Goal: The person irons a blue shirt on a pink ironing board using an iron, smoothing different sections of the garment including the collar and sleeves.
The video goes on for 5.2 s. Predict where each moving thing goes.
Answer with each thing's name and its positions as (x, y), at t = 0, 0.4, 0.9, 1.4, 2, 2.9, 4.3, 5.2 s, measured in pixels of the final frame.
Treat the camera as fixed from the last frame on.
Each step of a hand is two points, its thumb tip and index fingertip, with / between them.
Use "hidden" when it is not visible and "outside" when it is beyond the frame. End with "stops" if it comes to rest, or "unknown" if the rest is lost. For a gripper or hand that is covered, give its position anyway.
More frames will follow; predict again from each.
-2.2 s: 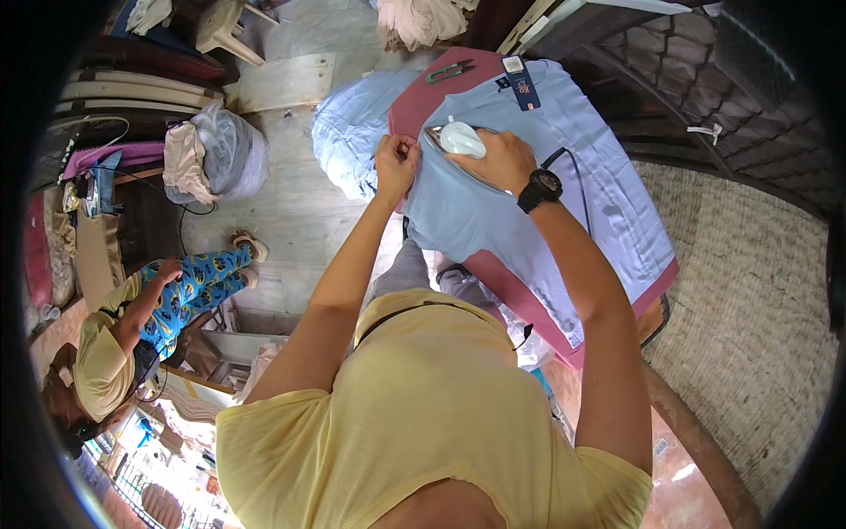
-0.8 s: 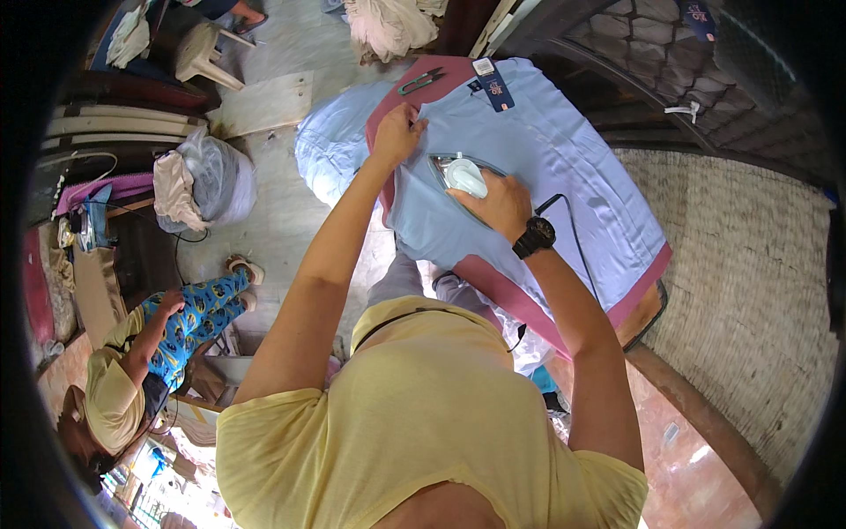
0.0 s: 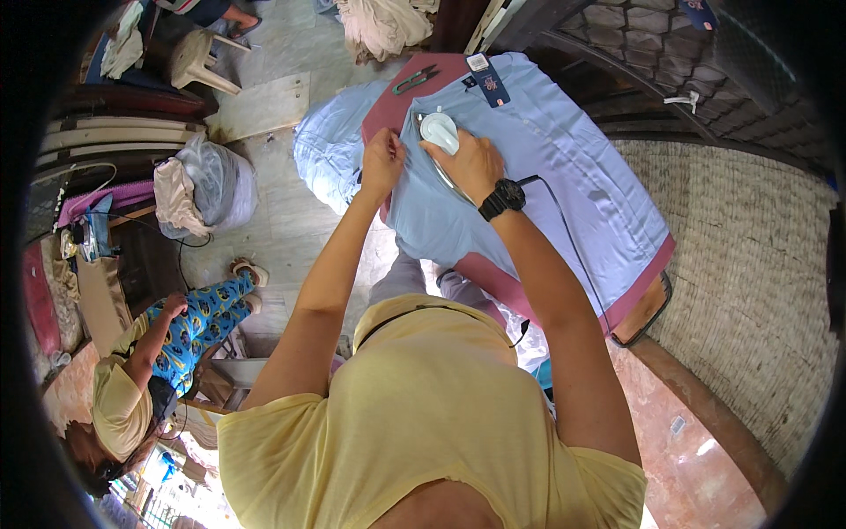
white clothes iron: (449, 149) (472, 169) (466, 160) (452, 139) (441, 132) (438, 130) (487, 180) (520, 201)
left hand: (407, 148)/(397, 144) (412, 127)/(408, 117) (409, 118)/(418, 103) (403, 129)/(406, 107) (399, 157)/(387, 164) (404, 141)/(397, 143) (393, 161)/(375, 155) (470, 111)/(470, 100)
right hand: (425, 147)/(454, 140) (449, 167)/(476, 159) (443, 155)/(470, 149) (427, 137)/(459, 128) (416, 135)/(448, 121) (413, 134)/(440, 116) (465, 181)/(484, 165) (499, 192)/(518, 192)

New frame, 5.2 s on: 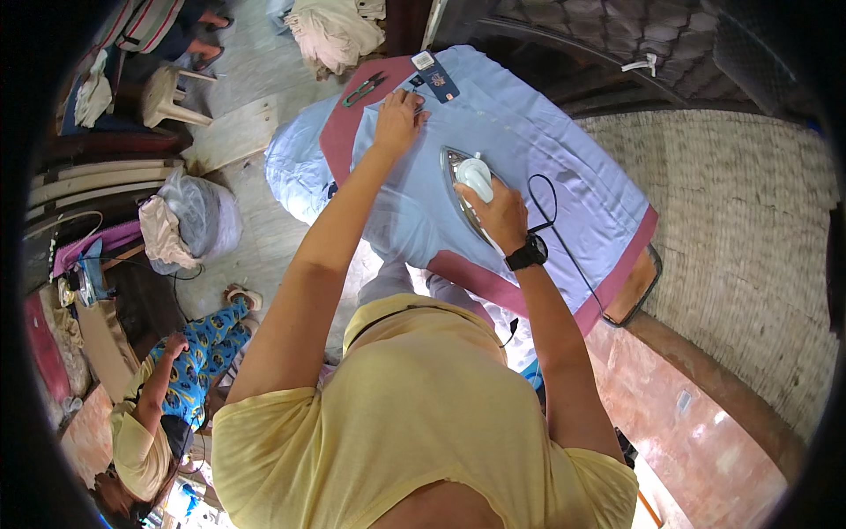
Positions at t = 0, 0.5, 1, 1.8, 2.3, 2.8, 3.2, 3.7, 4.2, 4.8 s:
white clothes iron: (481, 194) (459, 163) (448, 144) (620, 286) (553, 214) (525, 237) (484, 253) (466, 254) (457, 238) (560, 268)
light blue shirt with tag: (518, 165) (518, 165) (518, 165) (518, 165) (491, 184) (516, 195) (503, 182) (500, 187) (494, 175) (492, 172)
left hand: (422, 111)/(421, 101) (416, 105)/(415, 101) (379, 130)/(378, 121) (384, 144)/(356, 136) (346, 143)/(325, 146) (427, 254)/(419, 243) (409, 254)/(409, 248) (410, 254)/(410, 249) (404, 252)/(407, 246) (472, 259)/(474, 249)
right hand: (458, 188)/(479, 185) (439, 154)/(458, 150) (428, 135)/(449, 134) (618, 274)/(619, 275) (542, 202)/(549, 201) (526, 221)/(523, 227) (467, 261)/(478, 242) (446, 248)/(462, 243) (433, 223)/(447, 221) (548, 267)/(553, 268)

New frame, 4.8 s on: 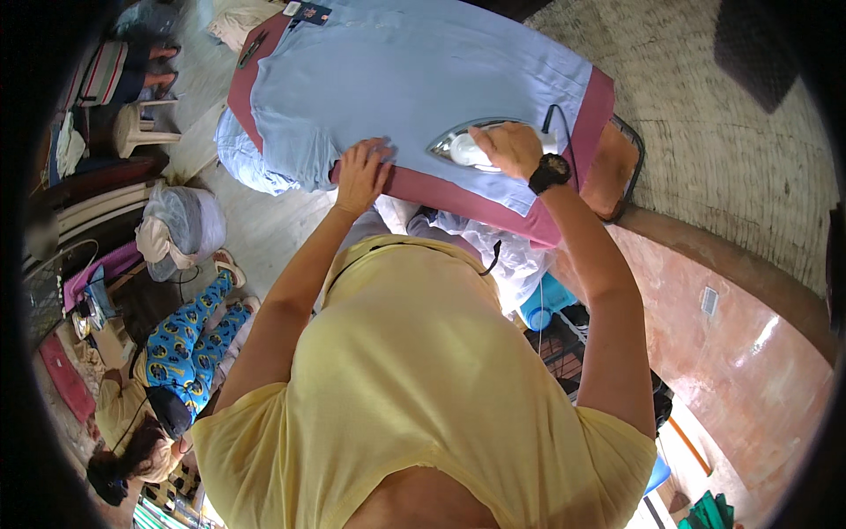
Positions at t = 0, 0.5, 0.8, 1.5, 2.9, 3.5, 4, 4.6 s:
white clothes iron: (486, 145) (548, 148) (551, 181) (576, 148) (561, 170) (612, 175) (610, 178) (615, 183)
left hand: (386, 163)/(384, 151) (397, 171)/(397, 159) (431, 183)/(438, 166) (433, 182)/(436, 165) (425, 155)/(425, 134) (281, 161)/(263, 154) (266, 135)/(240, 132) (270, 124)/(273, 132)
right hand: (464, 143)/(482, 151) (541, 145)/(552, 152) (544, 190)/(552, 192) (568, 143)/(576, 150) (564, 148)/(574, 165) (625, 149)/(626, 162) (622, 162)/(633, 172) (528, 185)/(537, 187)

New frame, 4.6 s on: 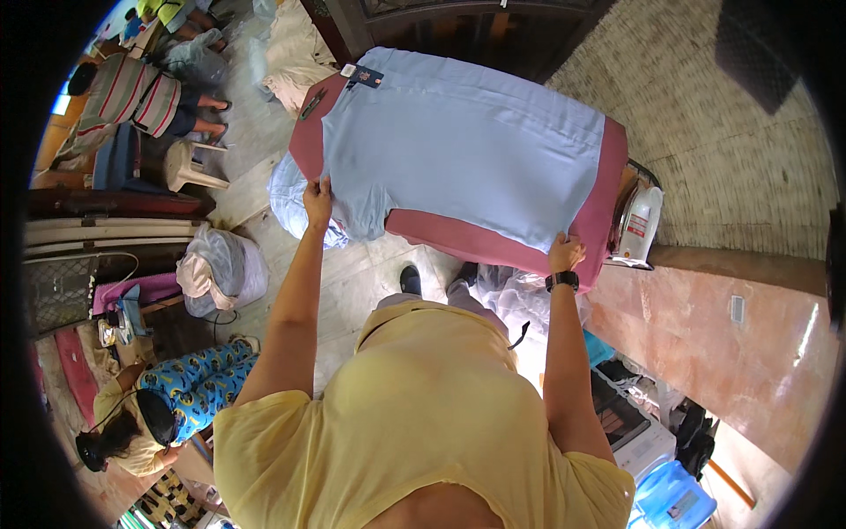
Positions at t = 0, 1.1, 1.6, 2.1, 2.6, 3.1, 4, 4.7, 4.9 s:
light blue shirt with tag: (456, 148) (446, 220) (467, 169) (477, 170) (473, 171) (464, 169) (476, 178) (476, 175) (468, 175)
left hand: (327, 174)/(328, 182) (314, 302)/(312, 305) (386, 135)/(390, 119) (440, 102)/(443, 89) (423, 92)/(421, 84) (391, 88)/(388, 81) (414, 63)/(417, 53) (420, 68)/(432, 53) (389, 63)/(385, 57)
right hand: (561, 235)/(569, 237) (541, 359)/(547, 358) (576, 210)/(590, 209) (596, 157)/(598, 164) (573, 151)/(578, 141) (592, 171)/(595, 168) (590, 154)/(597, 157) stops

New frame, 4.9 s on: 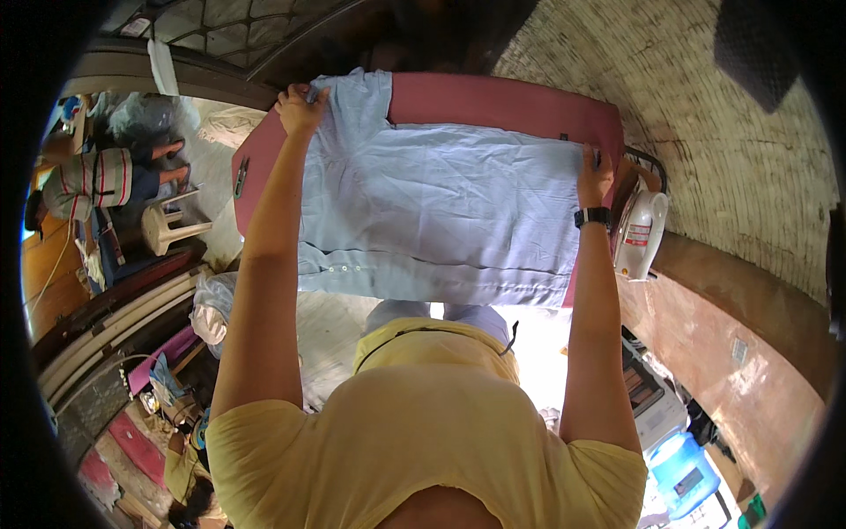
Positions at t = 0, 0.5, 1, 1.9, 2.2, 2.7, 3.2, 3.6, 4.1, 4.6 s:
white clothes iron: (640, 233) (640, 233) (640, 233) (640, 233) (640, 233) (637, 245) (582, 210) (586, 192) (583, 201) (555, 160)
light blue shirt with tag: (434, 208) (431, 207) (444, 200) (477, 212) (477, 211) (477, 211) (468, 208) (452, 201) stops
left hand: (313, 88)/(306, 83) (315, 86)/(307, 87) (395, 105)/(389, 97) (576, 135)/(576, 125) (574, 157)/(578, 148) (573, 136)/(574, 121) (583, 130)/(578, 122) (503, 103)/(494, 96) (519, 126)/(509, 114) (456, 103)/(454, 99)
right hand: (585, 145)/(594, 148) (582, 136)/(591, 138) (585, 137)/(598, 137) (565, 274)/(574, 271) (598, 231)/(618, 235) (650, 223)/(643, 237) (581, 191)/(591, 213) (593, 166)/(592, 185) (587, 179)/(590, 181) (544, 156)/(563, 149)

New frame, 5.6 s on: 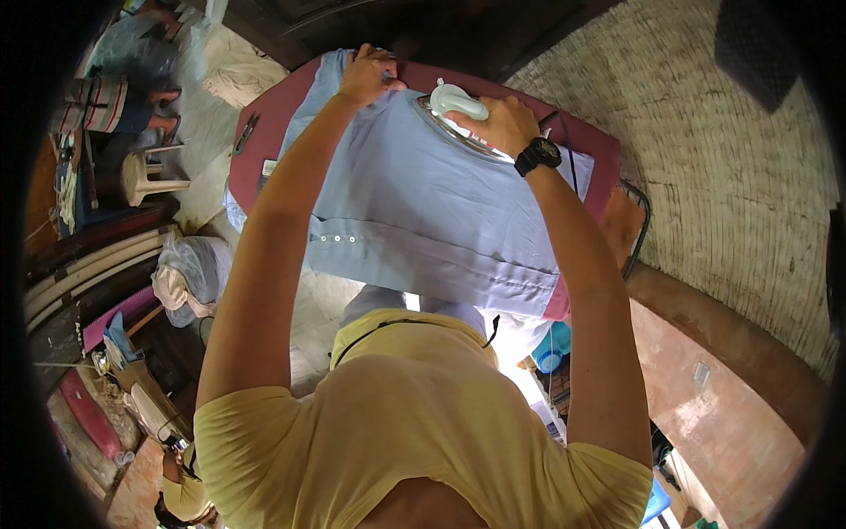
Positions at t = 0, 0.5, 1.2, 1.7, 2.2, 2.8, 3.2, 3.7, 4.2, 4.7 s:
white clothes iron: (468, 122) (446, 114) (365, 142) (353, 157) (328, 143) (314, 141) (318, 159) (293, 159) (294, 168) (328, 185)
light blue shirt with tag: (430, 198) (414, 195) (408, 200) (407, 200) (399, 201) (399, 197) (399, 198) (393, 200) (394, 203) (400, 198)
left hand: (403, 87)/(392, 74) (301, 118)/(284, 110) (288, 130)/(282, 127) (286, 144)/(283, 144) (287, 122)/(284, 124) (284, 162)/(272, 161) (281, 165)/(269, 168) (267, 169)/(265, 170) (270, 172)/(270, 174) (268, 167)/(266, 167)
right hand: (451, 120)/(477, 111) (429, 118)/(454, 102) (338, 149)/(369, 127) (331, 162)/(359, 135) (299, 151)/(335, 134) (286, 149)/(319, 132) (292, 170)/(319, 148) (269, 171)/(298, 149) (272, 181)/(299, 161) (306, 199)/(326, 174)

